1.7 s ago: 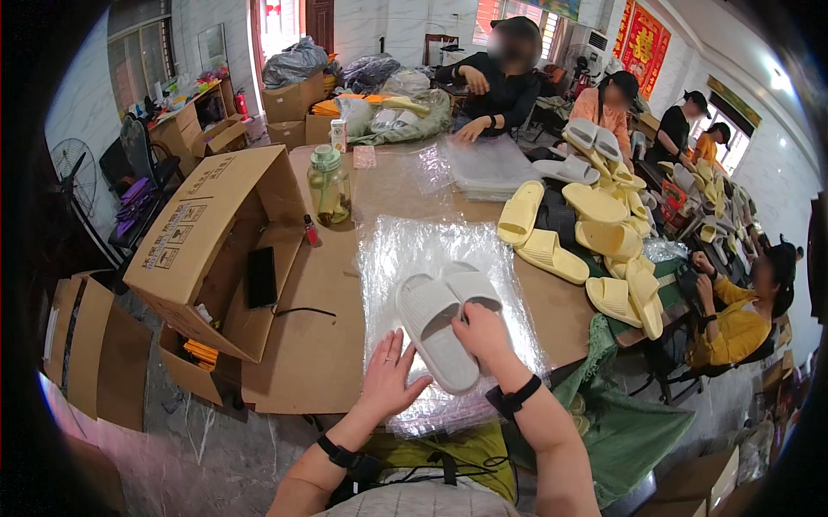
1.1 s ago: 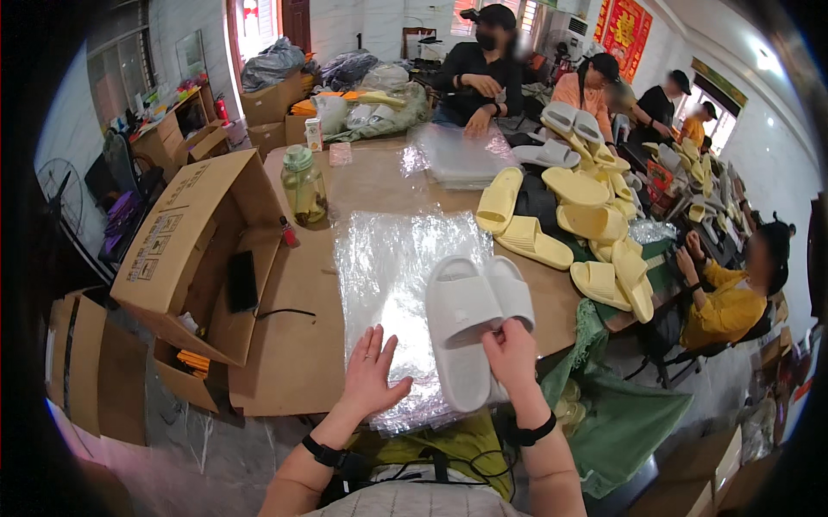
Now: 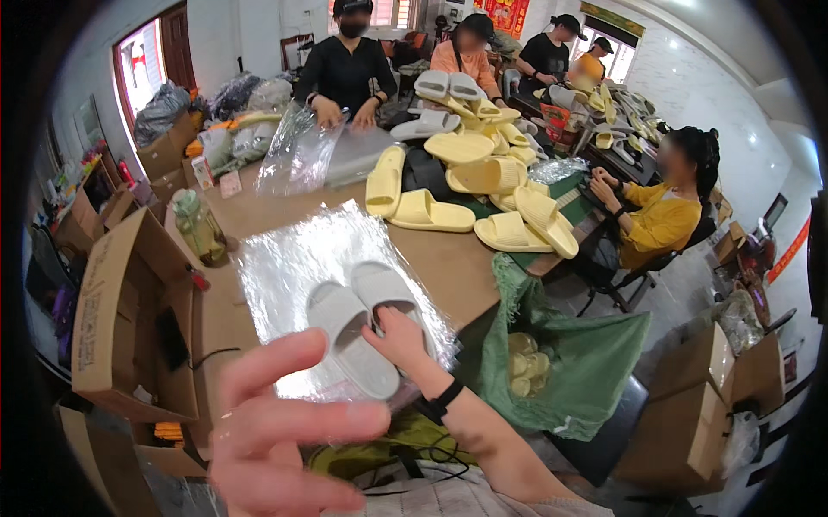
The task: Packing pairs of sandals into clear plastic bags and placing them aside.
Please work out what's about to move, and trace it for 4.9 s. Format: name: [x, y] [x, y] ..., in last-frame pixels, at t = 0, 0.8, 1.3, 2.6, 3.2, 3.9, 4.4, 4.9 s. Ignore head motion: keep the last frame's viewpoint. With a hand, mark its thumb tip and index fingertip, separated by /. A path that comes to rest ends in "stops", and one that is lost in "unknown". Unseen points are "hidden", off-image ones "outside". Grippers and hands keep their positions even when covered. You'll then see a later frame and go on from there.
pair of light gray sandals: [364, 321] [381, 301] [368, 319] [370, 325] [370, 328] [379, 323] [486, 329] [482, 362]
clear plastic bag: [339, 297] [339, 297] [339, 297] [339, 297] [339, 297] [339, 297] [339, 297] [341, 316]
left hand: [377, 512]/[354, 478] outside outside/[181, 429] [436, 436]/[425, 419] [413, 414]/[409, 393] [331, 379]/[320, 363] [353, 391]/[339, 367] [354, 381]/[347, 361]
right hand: [364, 328]/[381, 323] [371, 328]/[389, 326] [368, 329]/[386, 327] [371, 328]/[390, 327] [369, 329]/[390, 328] [379, 323]/[394, 322] [502, 337]/[502, 324] [494, 375]/[501, 363]

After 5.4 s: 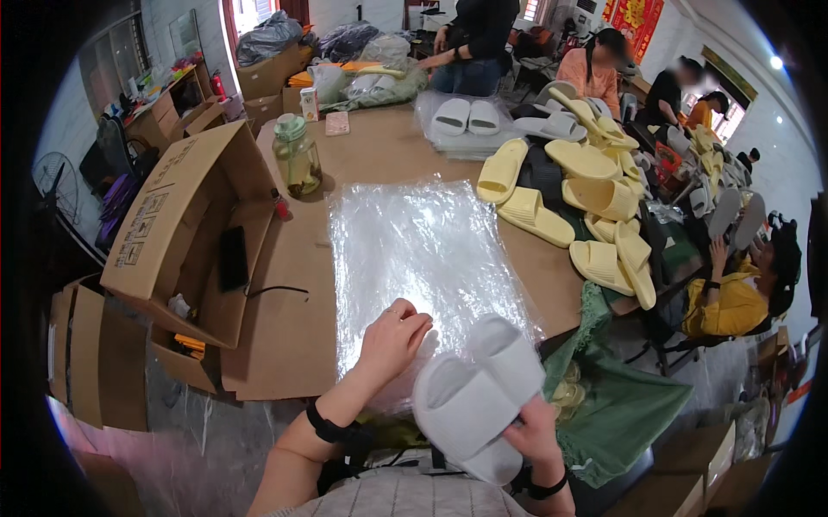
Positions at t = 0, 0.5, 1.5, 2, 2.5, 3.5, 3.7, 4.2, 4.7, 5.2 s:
pair of light gray sandals: [479, 398] [469, 359] [423, 272] [437, 271] [441, 277] stops
left hand: [429, 328]/[429, 321] [445, 363]/[453, 349] [412, 363]/[424, 359] [384, 364]/[392, 340] [346, 375]/[360, 369] [352, 320]/[347, 302] [375, 348]/[378, 320] [388, 354]/[392, 321] stops
right hand: [500, 415]/[507, 391] [470, 367]/[484, 364] [417, 286]/[432, 288] [427, 340]/[441, 302] [514, 369]/[506, 356] [506, 329]/[510, 328] [496, 330]/[499, 329] [420, 361]/[424, 325] [418, 370]/[428, 328] [450, 358]/[470, 320]

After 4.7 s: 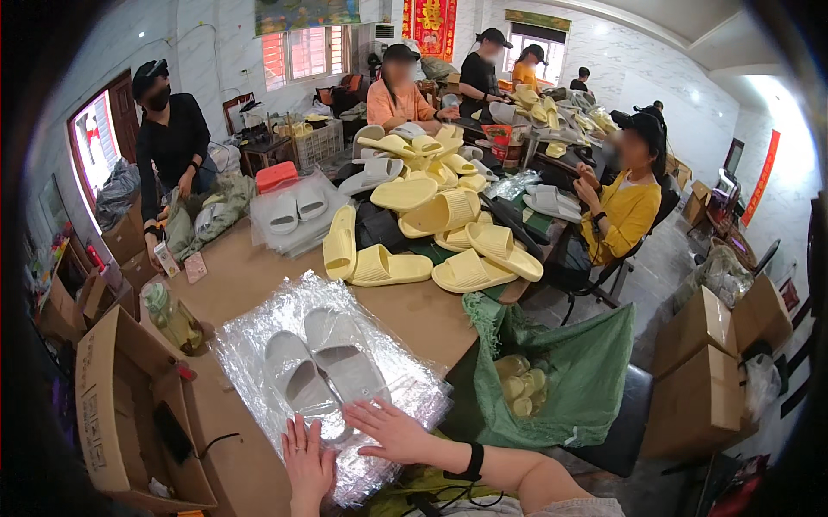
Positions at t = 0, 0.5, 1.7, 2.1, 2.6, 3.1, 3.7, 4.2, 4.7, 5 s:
right hand: [360, 453]/[344, 416] [380, 429]/[375, 391] [343, 455]/[334, 410] [371, 435]/[361, 400] [375, 430]/[369, 392] [373, 430]/[367, 391] [308, 389]/[336, 379] [306, 376]/[324, 363] [314, 369]/[322, 364] [321, 368]/[329, 365]

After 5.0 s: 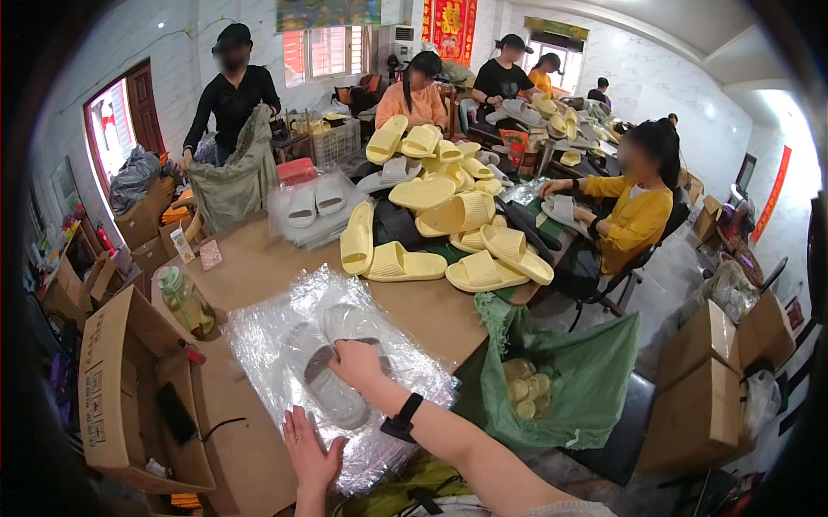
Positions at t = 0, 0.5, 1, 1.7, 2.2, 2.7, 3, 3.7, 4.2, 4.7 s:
pair of light gray sandals: [338, 362] [430, 381] [555, 366] hidden hidden hidden hidden [527, 378] stops
clear plastic bag: [339, 364] [430, 385] [555, 365] hidden hidden hidden hidden [527, 378] stops
yellow sandal: [517, 255] [517, 255] [517, 255] [514, 251] [488, 239] [447, 250] [439, 299] stops
black sandal: hidden hidden hidden hidden [542, 241] [542, 241] [526, 247] [544, 224] [406, 289] [344, 397]
black sandal: hidden hidden hidden hidden [569, 256] [569, 256] [549, 257] [560, 245] [444, 361] [410, 357]
right hand: [334, 357]/[341, 355] [434, 385]/[441, 381] [566, 366]/[561, 372] [500, 264]/[513, 253] [483, 255]/[486, 255] [445, 264]/[451, 260] [517, 259]/[535, 249] [550, 242]/[555, 236] [422, 313]/[418, 293] [333, 416]/[326, 401]

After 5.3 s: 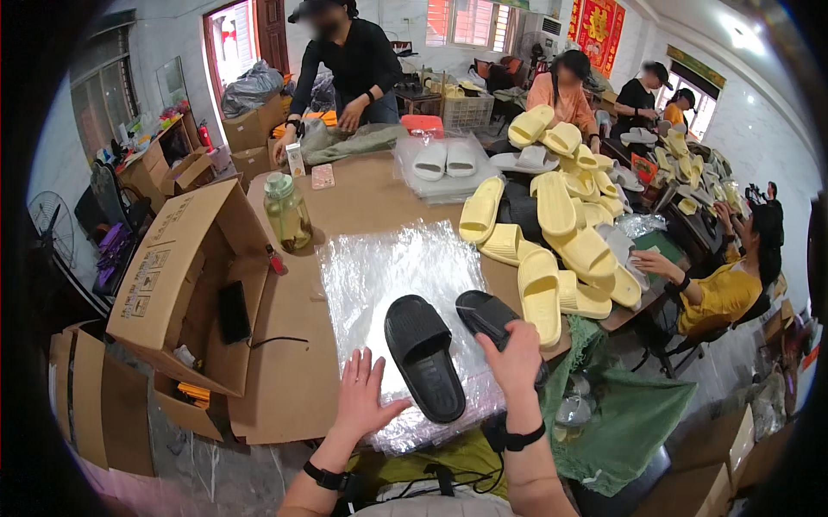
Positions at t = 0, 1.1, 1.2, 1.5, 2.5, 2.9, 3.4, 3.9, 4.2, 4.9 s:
black sandal: [423, 357] [437, 355] [440, 358] [479, 387] [496, 406] stops
black sandal: [498, 330] [483, 333] [484, 337] [519, 360] [540, 375] [536, 373] [538, 374] [541, 375] stops
left hand: [407, 403]/[379, 359] [404, 403]/[375, 359] [403, 403]/[374, 359] [397, 401]/[373, 358] [420, 413]/[413, 369] [415, 405]/[414, 381] [419, 418]/[424, 387] [424, 414]/[422, 383] [420, 413]/[421, 383] [417, 411]/[415, 384]
right hand: [481, 338]/[509, 329] [448, 344]/[460, 344] [454, 347]/[465, 348] [500, 387]/[511, 389] [517, 414]/[530, 411] stops

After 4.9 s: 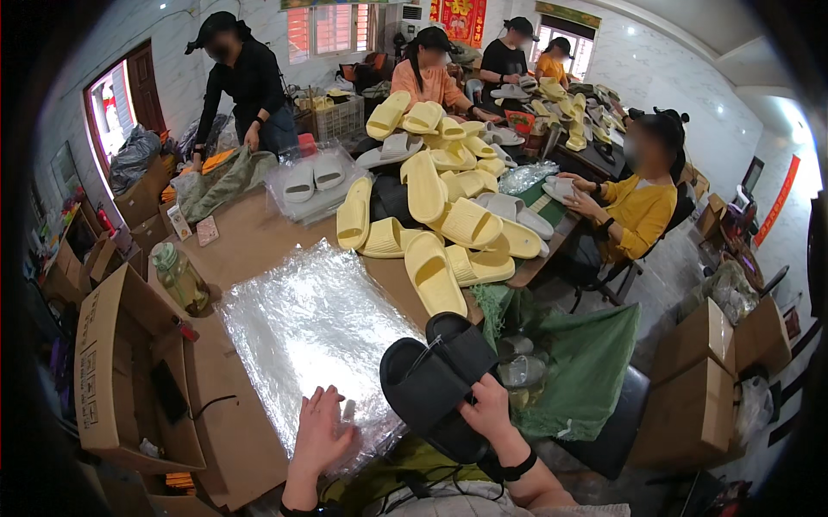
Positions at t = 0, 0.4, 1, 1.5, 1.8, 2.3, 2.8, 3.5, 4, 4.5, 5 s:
black sandal: [428, 397] [436, 392] [450, 385] [471, 383] [426, 462] [376, 432] [308, 349] [310, 358] [310, 358] [310, 357] [306, 349]
black sandal: [464, 353] [476, 350] [489, 345] [517, 340] [443, 401] [399, 379] [351, 323] [354, 332] stops
left hand: [356, 429]/[343, 404] [366, 435]/[342, 407] [357, 428]/[341, 394] [329, 403]/[337, 391] [329, 393]/[332, 382] [374, 426]/[376, 397] [375, 454]/[379, 423] [309, 430]/[312, 438] [309, 437]/[312, 438] [289, 429]/[291, 424] [273, 412]/[276, 408]
right hand: [454, 398]/[467, 392] [462, 392]/[469, 382] [479, 385]/[480, 370] [499, 385]/[502, 370] [464, 444]/[456, 428] [398, 423]/[408, 412] [318, 343]/[337, 332] [450, 353]/[450, 365] [432, 357]/[432, 360] [432, 326]/[426, 331] [435, 321]/[430, 328]

